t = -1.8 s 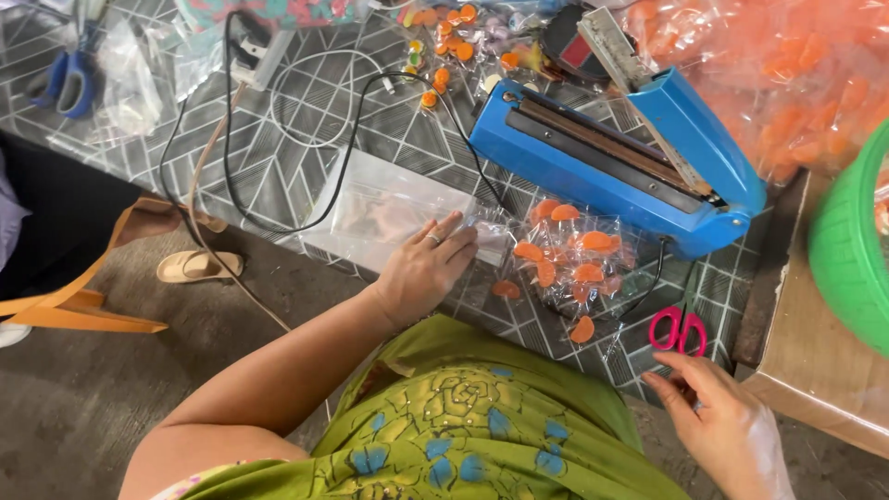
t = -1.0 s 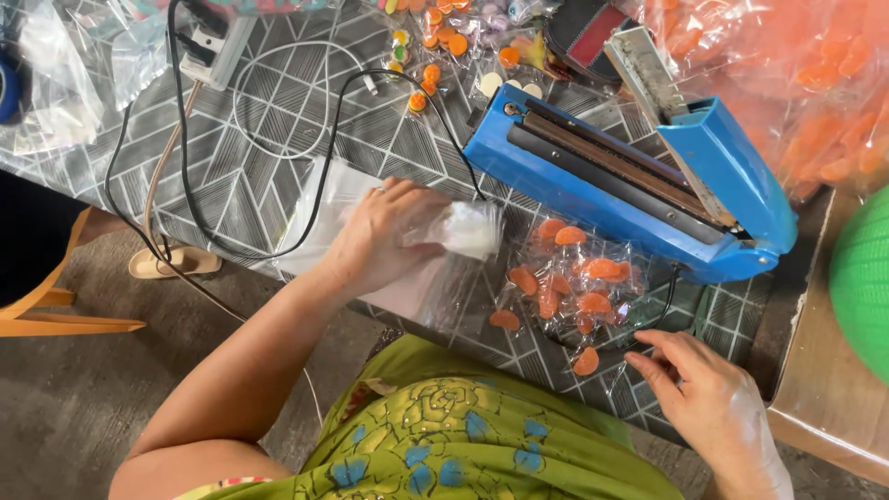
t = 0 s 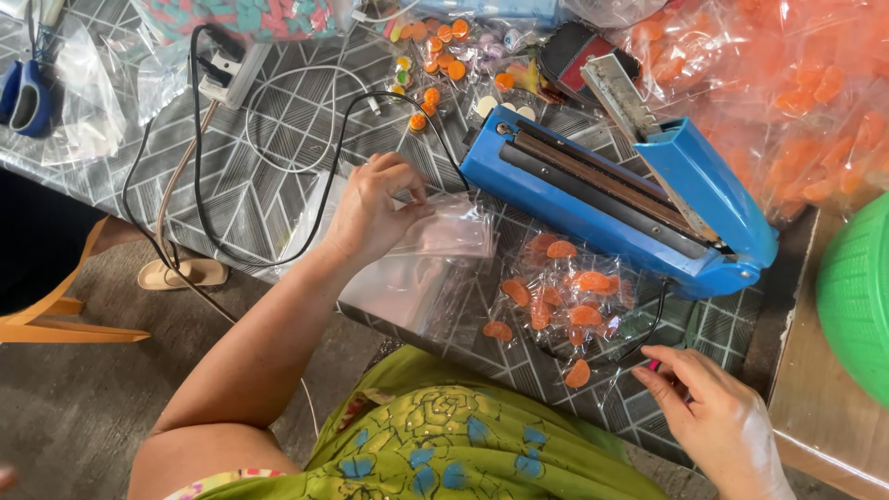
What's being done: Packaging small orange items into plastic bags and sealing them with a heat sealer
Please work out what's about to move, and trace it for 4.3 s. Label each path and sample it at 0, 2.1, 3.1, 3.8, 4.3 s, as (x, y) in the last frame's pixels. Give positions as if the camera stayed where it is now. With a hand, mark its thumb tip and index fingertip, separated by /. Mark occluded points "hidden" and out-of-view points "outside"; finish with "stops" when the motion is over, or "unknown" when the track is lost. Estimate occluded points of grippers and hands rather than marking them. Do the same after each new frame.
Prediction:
narrow clear plastic bag: (444, 219) (648, 285) (652, 267) (673, 288) (700, 297)
bunch of clear plastic bags: (433, 233) (413, 238) stops
left hand: (437, 211)/(418, 204) (632, 283)/(630, 286) (643, 284)/(664, 260) (642, 335)/(665, 311) (631, 347)/(639, 340)

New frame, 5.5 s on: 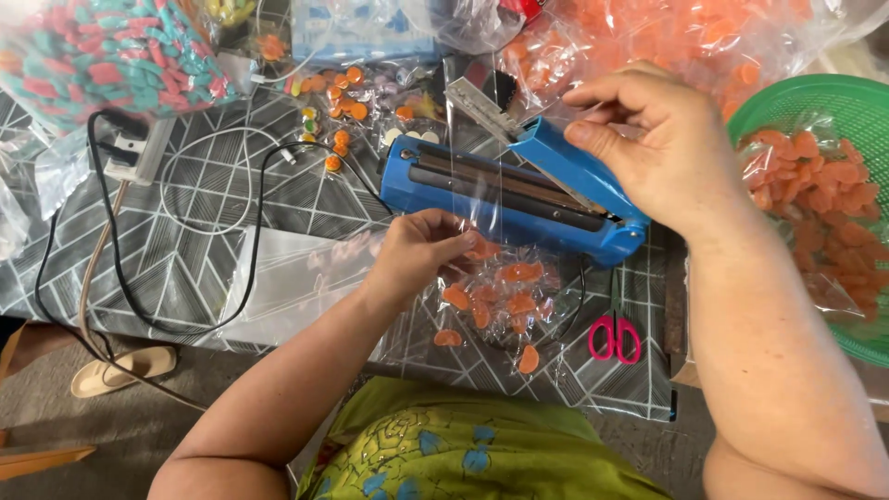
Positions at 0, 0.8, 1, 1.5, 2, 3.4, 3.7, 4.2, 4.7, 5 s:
narrow clear plastic bag: (483, 211) (508, 203) (517, 222) (528, 204) (507, 196) (517, 192) (524, 205) stops
orange slice candy: (481, 250) (506, 236) hidden hidden hidden (513, 213) (520, 216) stops
left hand: (475, 237)/(470, 239) (499, 224)/(502, 229) (500, 234)/(506, 220) (495, 252)/(481, 232) (500, 236)/(498, 245) (517, 206)/(519, 229) (523, 207)/(528, 230) (525, 207)/(530, 228) (529, 226)/(525, 243) (521, 222)/(521, 240)
right hand: (569, 132)/(568, 100) (600, 93)/(597, 102) (521, 246)/(528, 228) (517, 225)/(522, 220) (504, 215)/(524, 197) (573, 89)/(563, 70) (497, 110)/(499, 67) (484, 117)/(488, 86) (475, 123)/(481, 111) (473, 119)/(481, 127)

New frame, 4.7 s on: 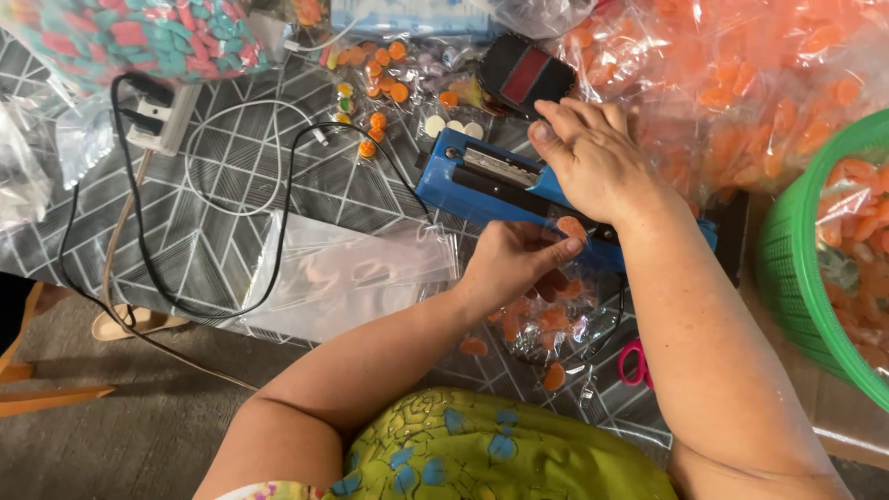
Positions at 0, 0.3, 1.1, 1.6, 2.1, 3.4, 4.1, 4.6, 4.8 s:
narrow clear plastic bag: (572, 222) (573, 223) (577, 220) (575, 220) (577, 224) (575, 196) (596, 211) (558, 215) (560, 214)
orange slice candy: (571, 228) (573, 230) (574, 229) (572, 227) (575, 230) hidden (582, 222) (547, 242) (550, 242)
left hand: (581, 243)/(572, 258) (573, 237)/(567, 253) (571, 239)/(568, 257) (569, 239)/(566, 255) (567, 237)/(559, 250) (564, 228)/(568, 247) (574, 233)/(552, 243) (533, 240)/(541, 256) (534, 239)/(540, 260)
right hand: (537, 124)/(539, 104) (535, 118)/(536, 122) (530, 124)/(535, 137) (530, 124)/(535, 138) (531, 128)/(542, 136) (584, 227)/(564, 193) (638, 257)/(626, 226) (736, 262)/(738, 251) (713, 249)/(713, 241)

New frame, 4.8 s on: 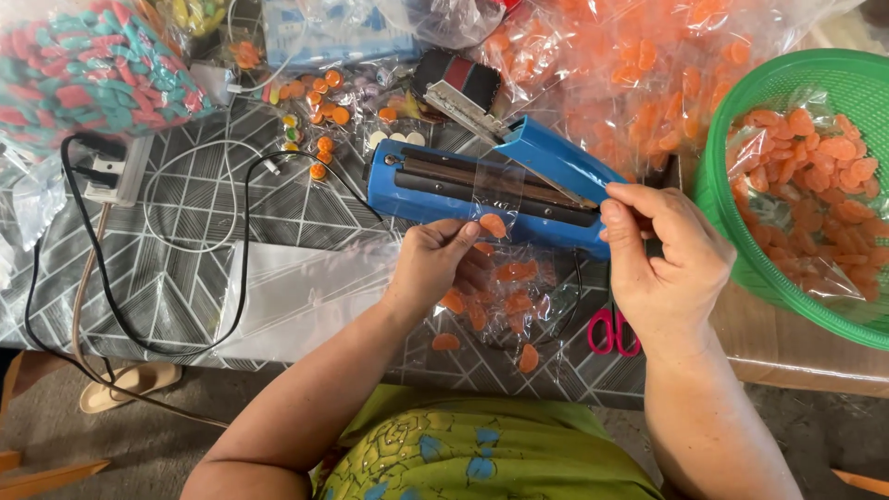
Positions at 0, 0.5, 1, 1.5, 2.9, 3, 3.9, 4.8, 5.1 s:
narrow clear plastic bag: (497, 197) (521, 202) (524, 206) (525, 205) (526, 204) (526, 208) (526, 197) (533, 201) (523, 205)
orange slice candy: (493, 225) (521, 214) (526, 215) (526, 214) (527, 211) (526, 216) (529, 218) (528, 219) (519, 230)
left hand: (478, 224)/(488, 244) (507, 210)/(522, 231) (511, 209)/(527, 232) (523, 232)/(522, 253) (518, 223)/(520, 241) (517, 223)/(518, 243) (505, 217)/(515, 238) (514, 220)/(508, 241) (502, 230)/(502, 262)
right hand: (617, 196)/(616, 189) (498, 84)/(492, 39) (471, 103)/(486, 66) (462, 107)/(480, 95) (464, 103)/(474, 118) (461, 104)/(474, 116) (559, 232)/(539, 186) (583, 226)/(572, 209) (612, 117)/(598, 100)

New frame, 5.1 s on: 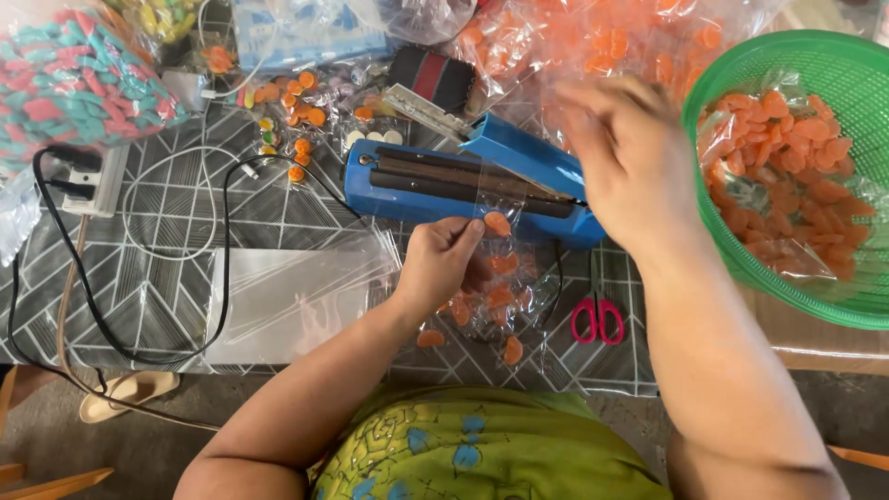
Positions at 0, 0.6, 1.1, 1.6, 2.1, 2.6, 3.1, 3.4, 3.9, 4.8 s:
narrow clear plastic bag: (500, 199) (497, 212) (495, 210) (497, 210) (497, 209) (497, 209) (496, 200) (493, 197) (493, 194) (501, 221)
orange slice candy: (497, 224) (496, 230) (494, 229) (495, 226) (495, 226) (495, 226) (494, 231) (494, 232) (489, 232) (496, 296)
left hand: (481, 224)/(481, 256) (479, 232)/(495, 254) (486, 228)/(494, 249) (492, 232)/(499, 239) (494, 236)/(497, 238) (494, 238)/(497, 234) (489, 234)/(494, 236) (487, 235)/(493, 235) (487, 234)/(494, 239) (502, 248)/(510, 235)
right hand: (575, 108)/(564, 91) (468, 94)/(485, 66) (460, 101)/(480, 84) (457, 103)/(477, 93) (457, 103)/(477, 99) (454, 107)/(480, 104) (519, 87)/(519, 61) (529, 225)/(511, 189) (508, 220)/(485, 177) (505, 285)/(502, 286)

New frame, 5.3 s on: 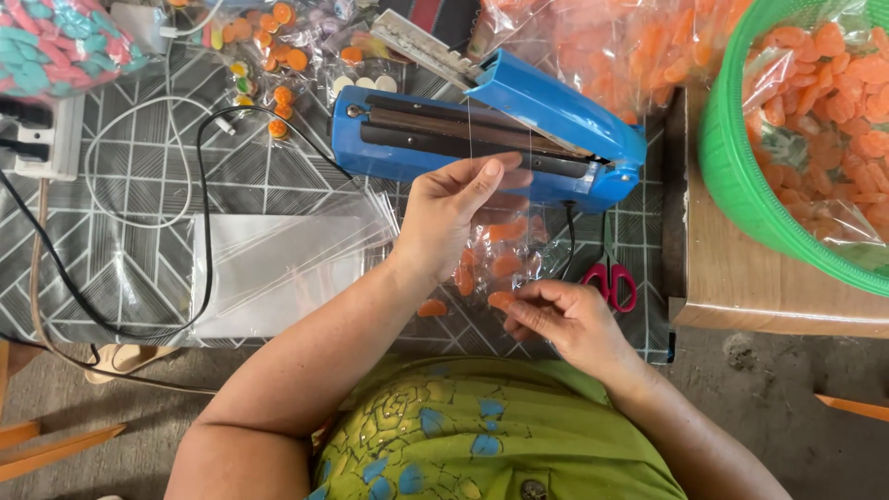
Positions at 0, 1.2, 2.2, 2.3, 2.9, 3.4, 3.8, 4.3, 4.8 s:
narrow clear plastic bag: (501, 201) (538, 206) (532, 223) (531, 223) (524, 230) (527, 244) (496, 219) (471, 154) (470, 162)
orange slice candy: (503, 300) (488, 298) (476, 298) (477, 299) (478, 296) (477, 302) (476, 307) hidden hidden
orange slice candy: hidden hidden (584, 208) (582, 205) (547, 227) hidden hidden hidden (464, 186)
left hand: (503, 166)/(517, 161) (545, 224)/(544, 226) (549, 238)/(546, 227) (549, 239)/(545, 228) (541, 250)/(541, 227) (525, 275)/(536, 267) (493, 275)/(502, 264) (473, 203)/(463, 203) (466, 207)/(469, 208)
right hand: (507, 309)/(504, 306) (825, 172)/(829, 152) (596, 212)/(599, 195) (593, 211)/(597, 194) (569, 244)/(553, 210) (561, 230)/(549, 222) (522, 191)/(508, 178) (489, 224)/(454, 182) (510, 159)/(501, 131)

